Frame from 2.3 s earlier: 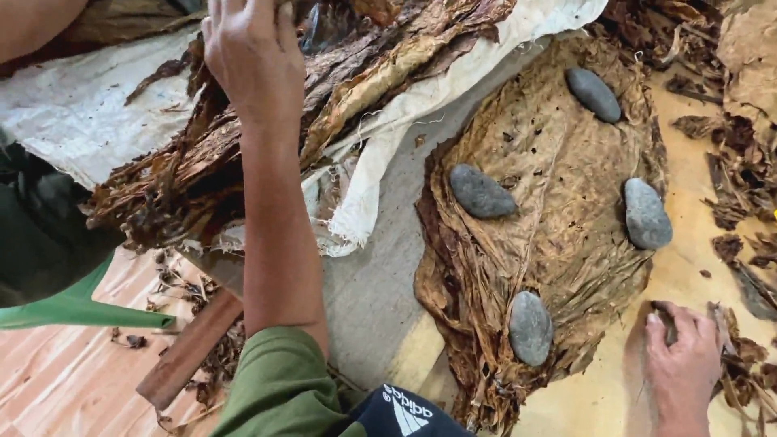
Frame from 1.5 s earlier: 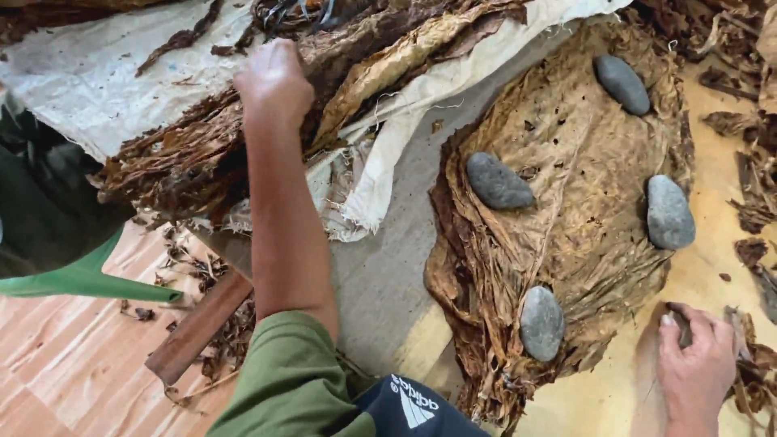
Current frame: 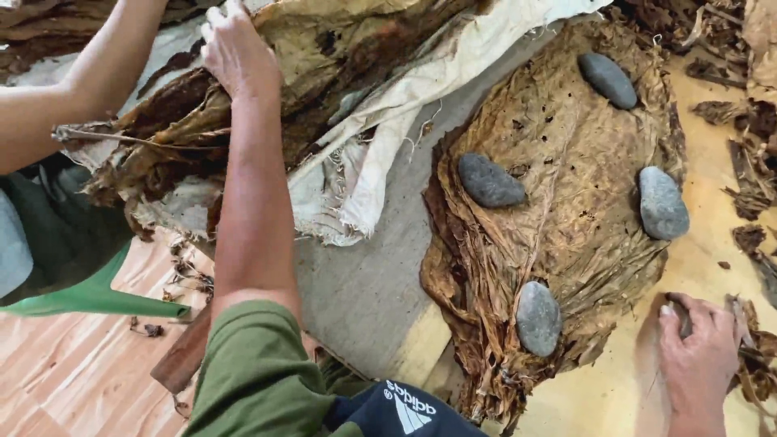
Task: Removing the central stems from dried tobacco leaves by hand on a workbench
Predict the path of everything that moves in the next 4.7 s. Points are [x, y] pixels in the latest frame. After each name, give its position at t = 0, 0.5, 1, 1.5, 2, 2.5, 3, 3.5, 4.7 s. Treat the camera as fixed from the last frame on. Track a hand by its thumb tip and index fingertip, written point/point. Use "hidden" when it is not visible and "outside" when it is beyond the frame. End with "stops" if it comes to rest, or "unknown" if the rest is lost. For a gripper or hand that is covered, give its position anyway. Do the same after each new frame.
bundle of dark dried tobacco leaves: [294, 79] [290, 79] [283, 85] [276, 75] [281, 85] [289, 103] [284, 105] [280, 110] [286, 122]
left hand: [256, 46]/[233, 8] [296, 85]/[263, 31] [279, 80]/[277, 47] [257, 34]/[242, 23] [282, 77]/[269, 35] [283, 59]/[233, 28] [346, 147]/[342, 116] [283, 178]/[264, 155] [324, 208]/[322, 172]

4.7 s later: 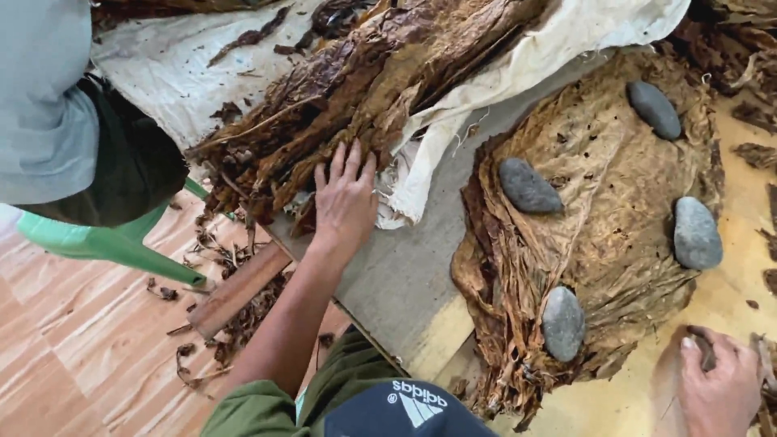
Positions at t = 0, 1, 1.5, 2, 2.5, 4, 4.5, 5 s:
bundle of dark dried tobacco leaves: [346, 103] [356, 87] [370, 71] [358, 85] [346, 92] [343, 92] [357, 86] [371, 78]
left hand: [367, 189]/[370, 155] [370, 101]/[372, 89] [358, 1]/outside [373, 96]/[375, 68] [429, 55]/[422, 35] [442, 2]/[425, 7] outside outside

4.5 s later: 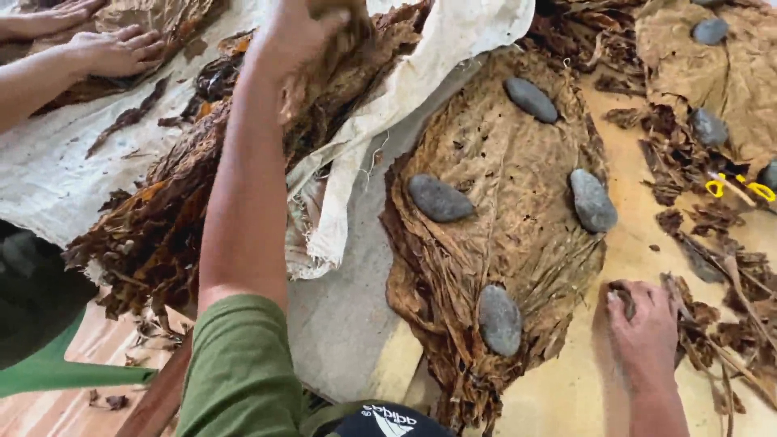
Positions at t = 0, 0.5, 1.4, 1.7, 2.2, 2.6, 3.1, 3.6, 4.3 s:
bundle of dark dried tobacco leaves: [231, 152] [253, 135] [233, 145] [233, 146] [226, 146] [252, 134] stops
large brown dried tobacco leaf: hidden hidden hidden hidden hidden hidden [463, 58] [541, 133] [541, 180]
left hand: [345, 20]/[353, 13] [269, 7]/[271, 7] [216, 105]/[239, 80] [182, 94]/[198, 68] [244, 92]/[241, 89] unknown
right hand: [614, 299]/[621, 285] [616, 300]/[622, 285] [611, 302]/[620, 289] [613, 299]/[620, 287] [607, 302]/[616, 290] [607, 302]/[616, 291] [590, 224]/[527, 214] [549, 202]/[548, 182] [543, 207]/[547, 213]

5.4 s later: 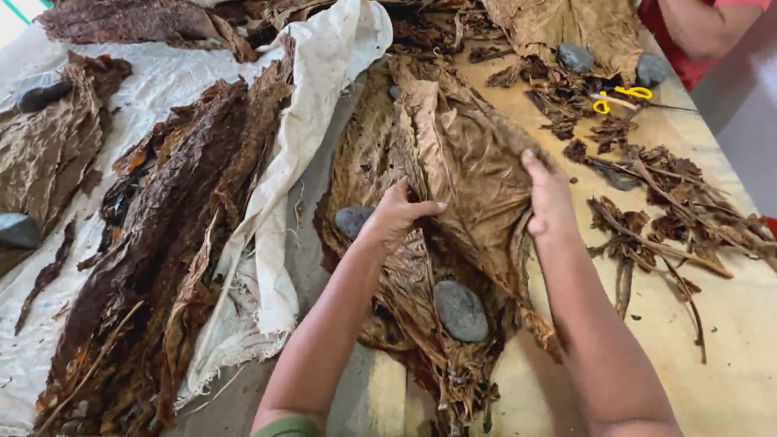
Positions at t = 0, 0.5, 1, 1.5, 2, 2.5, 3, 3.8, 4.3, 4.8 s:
large brown dried tobacco leaf: [467, 176] [492, 179] [497, 175] [520, 161] [423, 144] [430, 159] [451, 140] [454, 167] [460, 109] [538, 110]
left hand: [442, 210]/[428, 186] [431, 201]/[419, 181] [481, 199]/[439, 211] [453, 193]/[441, 185] [374, 153]/[363, 141] [390, 188]/[383, 183] [396, 172]/[382, 168] [390, 112]/[392, 118] [366, 86]/[370, 86] [410, 131]/[418, 128]
right hand: [526, 153]/[529, 153] [575, 148]/[577, 149] [552, 143]/[566, 132] [618, 143]/[625, 140] [439, 196]/[441, 189] [477, 186]/[476, 182] [530, 162]/[527, 147] [529, 158]/[508, 156] [571, 14]/[556, 24] outside

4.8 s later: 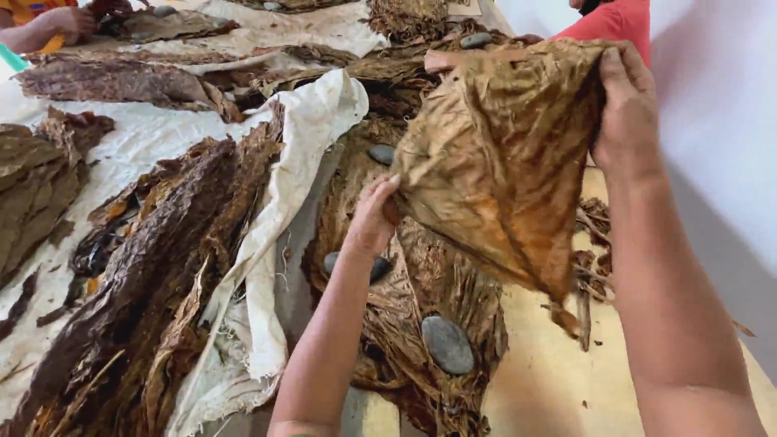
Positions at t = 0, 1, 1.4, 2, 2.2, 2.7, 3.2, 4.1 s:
large brown dried tobacco leaf: [504, 164] [472, 191] [495, 150] [464, 243] [431, 233] [441, 181] [431, 201] [389, 189]
left hand: [399, 181]/[405, 178] [400, 176]/[405, 170] [400, 175]/[404, 176] [411, 184]/[413, 172] [402, 173]/[397, 150] [377, 170]/[367, 162] [340, 158]/[380, 178] [335, 145]/[338, 142]
right hand: [605, 51]/[602, 62] [480, 117]/[471, 114] [567, 42]/[564, 52] [491, 188]/[481, 179] [419, 208]/[423, 200] [474, 97]/[472, 102] [477, 129]/[475, 131] [410, 133]/[404, 142]

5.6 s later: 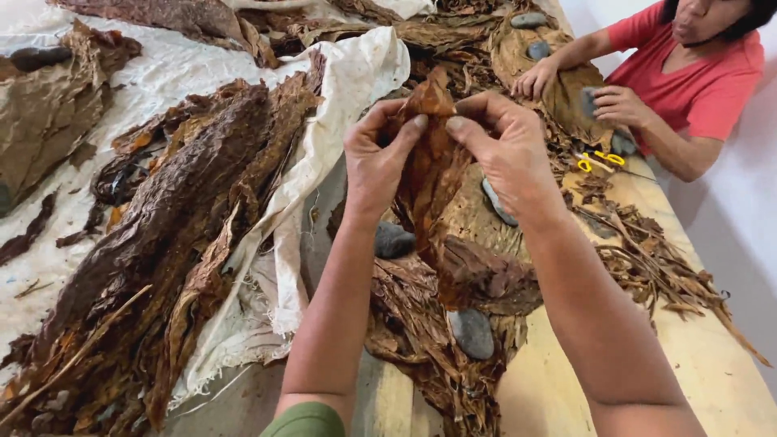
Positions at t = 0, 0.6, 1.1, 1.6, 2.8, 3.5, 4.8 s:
large brown dried tobacco leaf: [437, 182] [445, 158] [436, 142] [457, 157] [461, 145] [496, 154] [482, 165]
left hand: [430, 115]/[422, 102] [378, 118]/[392, 104] [415, 116]/[413, 109] [377, 121]/[385, 119] [403, 125]/[390, 151] [372, 132]/[383, 135] [370, 152]/[385, 164]
right hand: [446, 123]/[451, 118] [486, 84]/[490, 74] [449, 129]/[457, 114] [516, 77]/[512, 77] [509, 103]/[507, 108] [577, 72]/[580, 99] [563, 140]/[563, 139]

